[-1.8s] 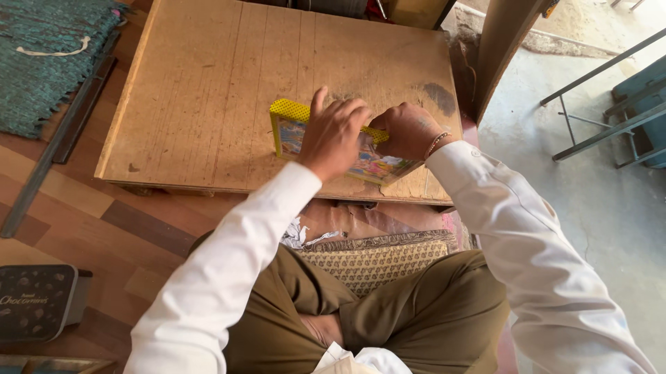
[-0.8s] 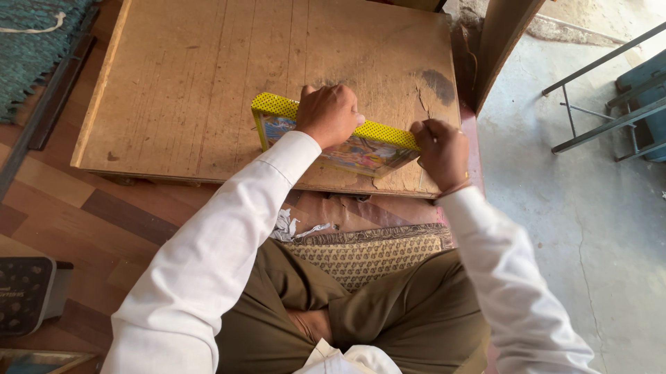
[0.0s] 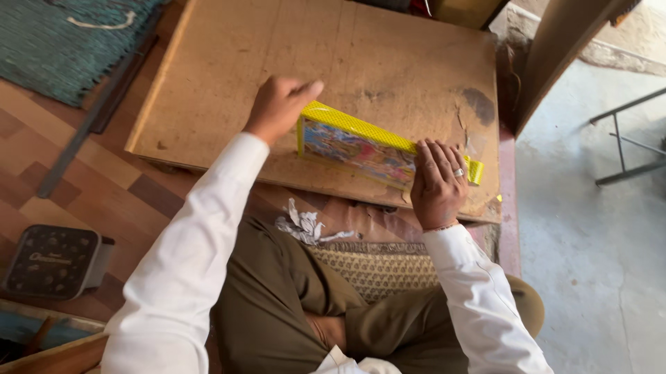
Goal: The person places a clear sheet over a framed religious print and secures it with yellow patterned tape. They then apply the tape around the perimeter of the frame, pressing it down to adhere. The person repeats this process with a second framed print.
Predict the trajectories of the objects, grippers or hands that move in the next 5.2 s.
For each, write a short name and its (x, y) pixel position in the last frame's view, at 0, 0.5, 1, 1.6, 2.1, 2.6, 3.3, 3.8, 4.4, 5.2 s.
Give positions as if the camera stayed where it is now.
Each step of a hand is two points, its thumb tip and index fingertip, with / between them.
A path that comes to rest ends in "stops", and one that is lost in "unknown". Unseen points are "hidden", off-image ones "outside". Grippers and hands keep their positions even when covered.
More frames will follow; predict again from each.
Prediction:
yellow-edged framed blue deity print: (366, 149) (362, 147) (375, 142) (379, 146) (367, 145) (369, 145) (375, 140) (361, 176) (367, 154) (367, 152)
yellow patterned tape roll: (475, 171) (475, 171) (475, 171) (475, 171) (475, 155) (484, 160) (462, 162) (427, 234) (389, 227) (380, 229)
left hand: (325, 92)/(307, 107) (317, 99)/(311, 104) (317, 102)/(311, 103) (333, 124)/(345, 115) (423, 152)/(431, 131) (458, 155)/(459, 149) (315, 118)/(306, 105) (341, 203)/(316, 186) (383, 252)/(385, 245) (372, 246)/(371, 239)
right hand: (422, 155)/(422, 141) (422, 152)/(423, 139) (351, 131)/(353, 115) (354, 139)/(360, 119) (488, 146)/(469, 142) (477, 145)/(466, 145) (462, 139)/(465, 127) (429, 200)/(423, 203) (408, 206)/(396, 207) (398, 208)/(389, 210)

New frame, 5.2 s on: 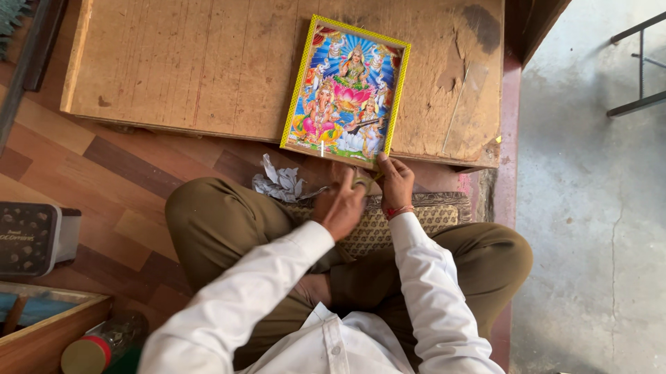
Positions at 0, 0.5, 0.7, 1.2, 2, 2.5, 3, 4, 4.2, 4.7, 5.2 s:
yellow-edged framed blue deity print: (347, 91) (348, 95) (347, 97) (350, 99) (349, 105) (354, 102) (359, 98) stops
yellow patterned tape roll: (361, 181) (271, 156) (269, 153) (275, 155) hidden hidden hidden (307, 182) (305, 176) (298, 160) (290, 142)
narrow clear glass strip: (463, 106) (463, 106) (463, 106) (463, 106) (463, 106) (463, 106) (463, 106) (471, 107) (439, 125) (323, 190) (365, 183)
left hand: (355, 198)/(355, 190) (288, 163)/(266, 160) (288, 161)/(276, 146) (292, 159)/(284, 149) (292, 156)/(285, 152) (305, 166)/(304, 168) (313, 165)/(313, 169) (320, 169)/(319, 171) (323, 166)/(324, 166) (322, 167)/(325, 169) (297, 147)/(291, 126)
right hand: (384, 155)/(375, 157) (390, 154)/(382, 158) (404, 161)/(397, 159) (391, 172)/(396, 166) (391, 171)/(395, 166) (373, 156)/(390, 163) (338, 160)/(341, 155) (452, 131)/(477, 126) (443, 124)/(463, 111) (335, 204)/(345, 168) (411, 158)/(414, 141)

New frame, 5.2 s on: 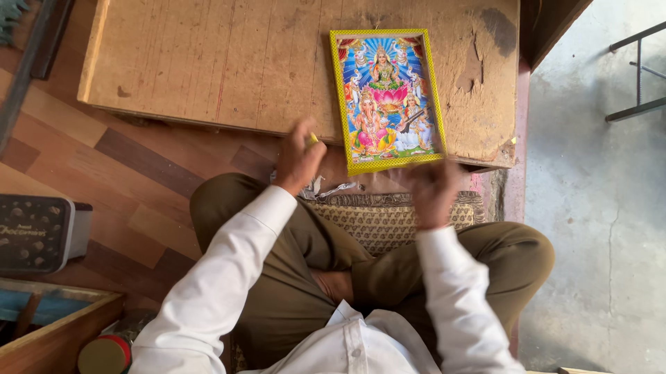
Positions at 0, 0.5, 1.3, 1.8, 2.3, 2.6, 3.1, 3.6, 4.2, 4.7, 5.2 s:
yellow-edged framed blue deity print: (386, 99) (386, 99) (435, 112) (437, 50) (414, 72) (412, 74) (406, 76) (397, 77) (418, 85) (402, 79) (418, 75)
yellow patterned tape roll: (311, 139) (264, 90) (254, 94) stops
narrow clear glass strip: (387, 182) (487, 120) hidden hidden hidden hidden hidden hidden hidden hidden hidden
left hand: (317, 144)/(311, 123) (278, 99)/(258, 72) (423, 161)/(421, 169) (403, 30)/outside (374, 4)/(365, 14) (368, 7)/(360, 15) (361, 10)/(352, 28) (357, 19)/(356, 23) (420, 51)/(434, 45) (371, 40)/(348, 10) (427, 29)/(344, 11)
right hand: (433, 158)/(435, 141) (389, 151)/(404, 138) (437, 158)/(435, 155) (505, 77)/(520, 54) (532, 43)/(520, 62) (523, 48)/(517, 71) (526, 50)/(519, 51) (443, 62)/(454, 40) (452, 74)/(458, 54) (471, 57)/(513, 30) (461, 30)/(512, 38)

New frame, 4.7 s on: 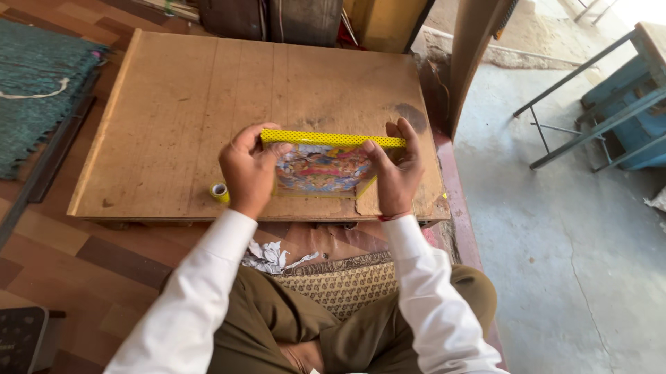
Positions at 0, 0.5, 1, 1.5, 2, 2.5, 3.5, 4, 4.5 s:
yellow-edged framed blue deity print: (328, 164) (336, 157) (331, 163) (324, 165) (302, 172) (313, 170) hidden hidden outside
left hand: (292, 143)/(274, 126) (328, 131)/(269, 128) (268, 134)/(274, 127) (268, 136)/(268, 131) (354, 177)/(357, 156) (244, 139)/(227, 130) unknown
right hand: (367, 143)/(395, 122) (353, 128)/(394, 127) (409, 131)/(391, 131) (393, 144)/(384, 140) (364, 172)/(365, 162) (379, 158)/(376, 157) (287, 275)/(289, 270) (300, 274)/(302, 271) (304, 269)/(306, 266)

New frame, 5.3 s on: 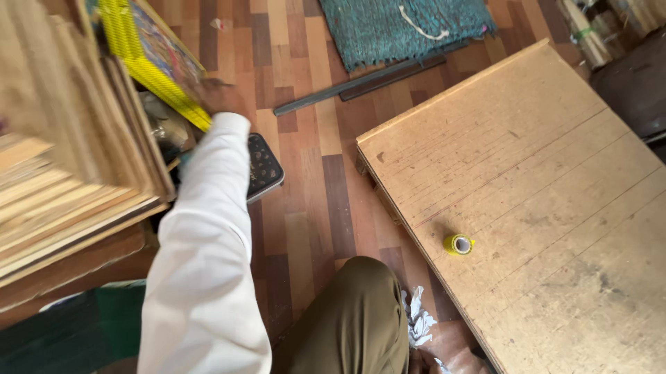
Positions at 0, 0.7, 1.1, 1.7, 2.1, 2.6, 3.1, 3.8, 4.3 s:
yellow-edged framed blue deity print: (158, 57) (187, 99) stops
wood-framed purple deity print: hidden outside (310, 329) (562, 362) (543, 332) (507, 313) stops
clear glass sheet: hidden hidden hidden hidden hidden hidden hidden (86, 353) (118, 335)
left hand: (230, 78)/(221, 77) outside (207, 232)/(219, 210) (475, 362)/(485, 367) (447, 347)/(464, 328) outside outside/(293, 360) (114, 334)/(105, 302) (107, 286)/(112, 269)
right hand: (419, 334)/(423, 333) (414, 328)/(416, 324) (437, 350)/(435, 346) outside outside/(459, 370) outside outside outside outside

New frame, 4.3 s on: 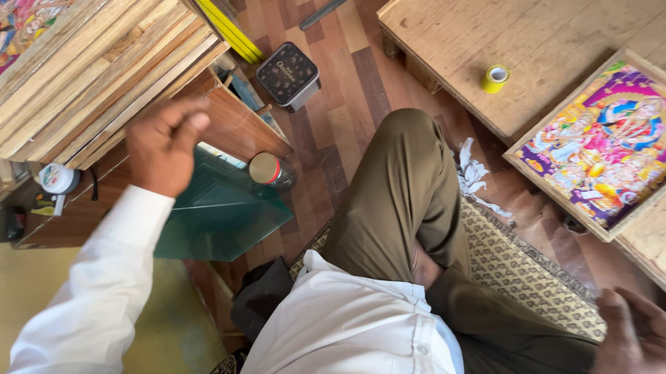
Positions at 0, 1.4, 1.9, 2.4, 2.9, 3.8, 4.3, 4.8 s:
wood-framed purple deity print: (595, 143) (594, 145) (614, 150) (607, 153) (613, 150) (617, 149) (622, 144) (610, 155)
clear glass sheet: (219, 161) outside (613, 148) (609, 152) (614, 149) (615, 151) (619, 147) (607, 158)
crumpled white paper: (470, 171) (470, 171) (470, 171) (470, 171) (470, 171) (470, 171) (559, 172) outside
left hand: (203, 119)/(203, 106) (552, 208)/(562, 206) (516, 145)/(539, 117) (509, 140)/(521, 125) (508, 143)/(518, 129) (506, 152)/(514, 144) (514, 111)/(517, 102) (540, 122)/(600, 69)
right hand: (606, 300)/(614, 296) outside (659, 231)/(658, 218) (621, 237)/(663, 237) (591, 242)/(638, 233) (614, 245)/(660, 229) (455, 185)/(460, 167) (651, 196)/(662, 185)

